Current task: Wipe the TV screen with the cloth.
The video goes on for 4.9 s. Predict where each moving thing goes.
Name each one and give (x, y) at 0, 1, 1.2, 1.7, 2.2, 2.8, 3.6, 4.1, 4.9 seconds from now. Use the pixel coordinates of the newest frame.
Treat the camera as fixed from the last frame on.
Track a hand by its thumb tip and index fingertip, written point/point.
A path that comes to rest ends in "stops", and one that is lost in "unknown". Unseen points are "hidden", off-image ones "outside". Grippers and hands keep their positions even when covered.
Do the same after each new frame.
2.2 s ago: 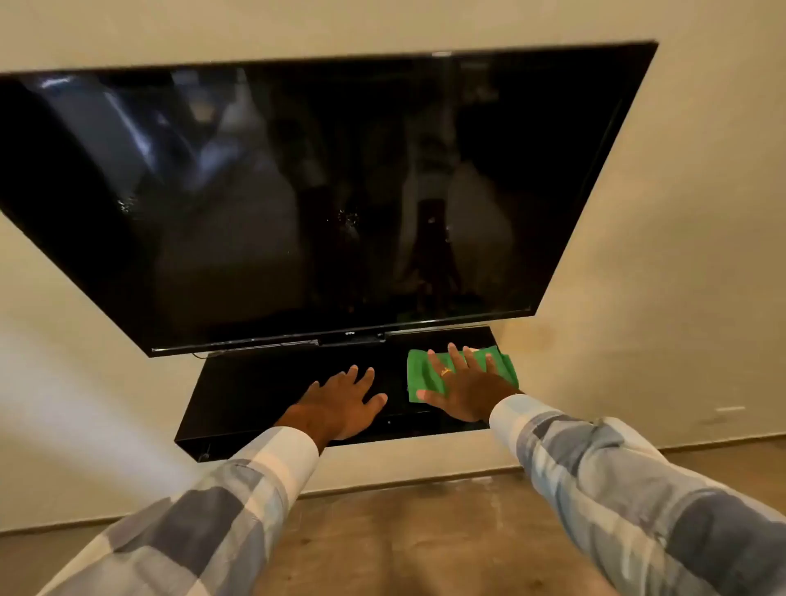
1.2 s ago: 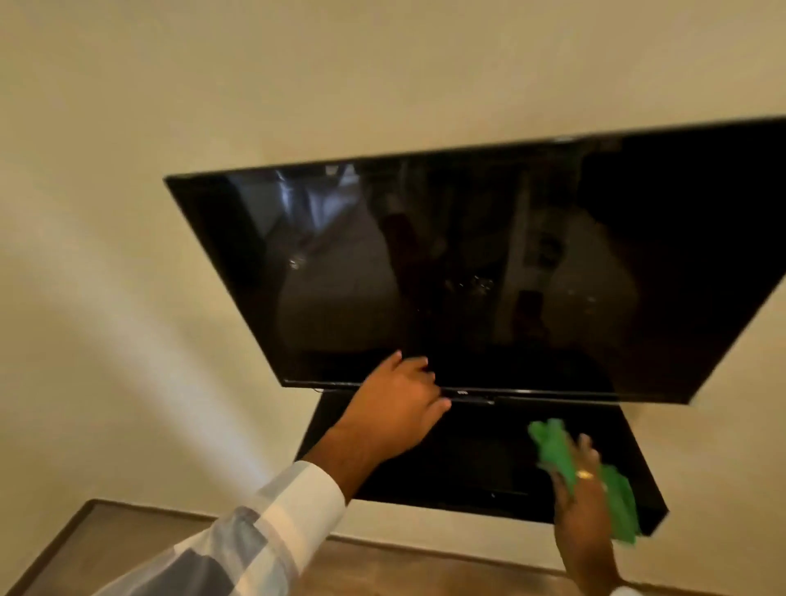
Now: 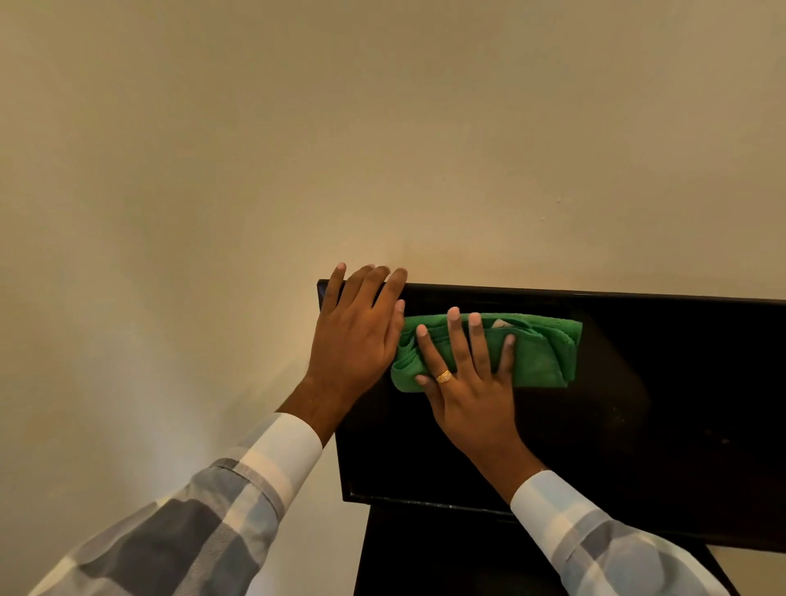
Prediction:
green cloth: (488, 351) (534, 345) (554, 329) (509, 412) (554, 397) (592, 394) (561, 452) (701, 365) (615, 486)
left hand: (394, 298)/(393, 269) (396, 311)/(390, 264) (416, 314)/(414, 265) (434, 320)/(434, 273) (462, 321)/(463, 272) (505, 326)/(508, 276) (536, 333)/(535, 279) (618, 329)/(612, 277) (617, 332)/(612, 283)
right hand: (422, 372)/(426, 324) (466, 363)/(479, 314) (481, 350)/(498, 295) (454, 438)/(453, 395) (499, 416)/(504, 372) (537, 415)/(538, 373) (532, 472)/(511, 444) (631, 393)/(632, 347) (602, 500)/(570, 480)

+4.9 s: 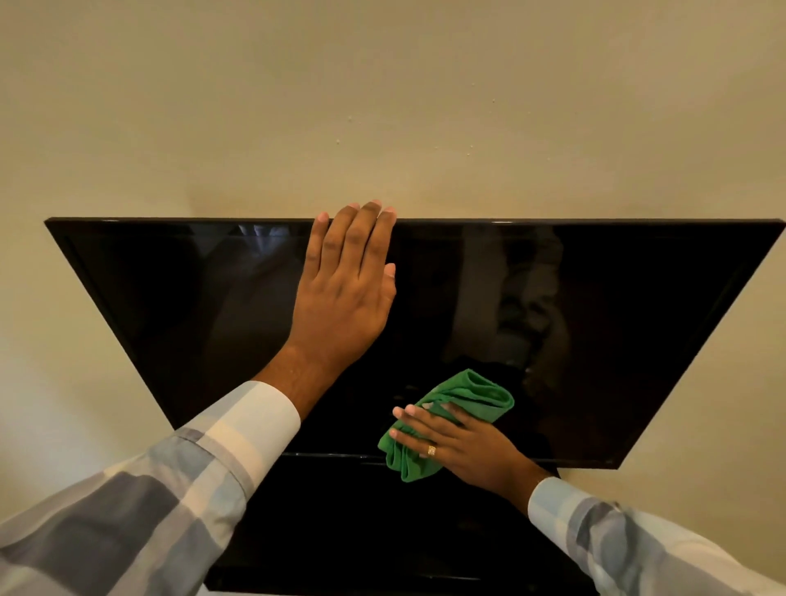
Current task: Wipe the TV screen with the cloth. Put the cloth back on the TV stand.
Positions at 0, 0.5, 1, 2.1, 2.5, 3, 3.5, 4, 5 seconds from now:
green cloth: (445, 421) (588, 288) (537, 372) (636, 294) (544, 396) (542, 403) (541, 407) (507, 458) (494, 521)
left hand: (383, 260)/(374, 206) (450, 252)/(442, 196) (463, 255)/(458, 203) (461, 261)/(456, 206) (459, 262)/(454, 208) (456, 447)/(431, 413) (510, 440)/(504, 432) (471, 483)/(474, 466) (459, 520)/(446, 526)
right hand: (436, 435)/(397, 419) (523, 315)/(526, 263) (488, 396)/(478, 362) (569, 321)/(573, 274) (521, 414)/(488, 392) (508, 422)/(491, 386) (551, 416)/(514, 378) (555, 456)/(543, 446) (538, 523)/(554, 525)

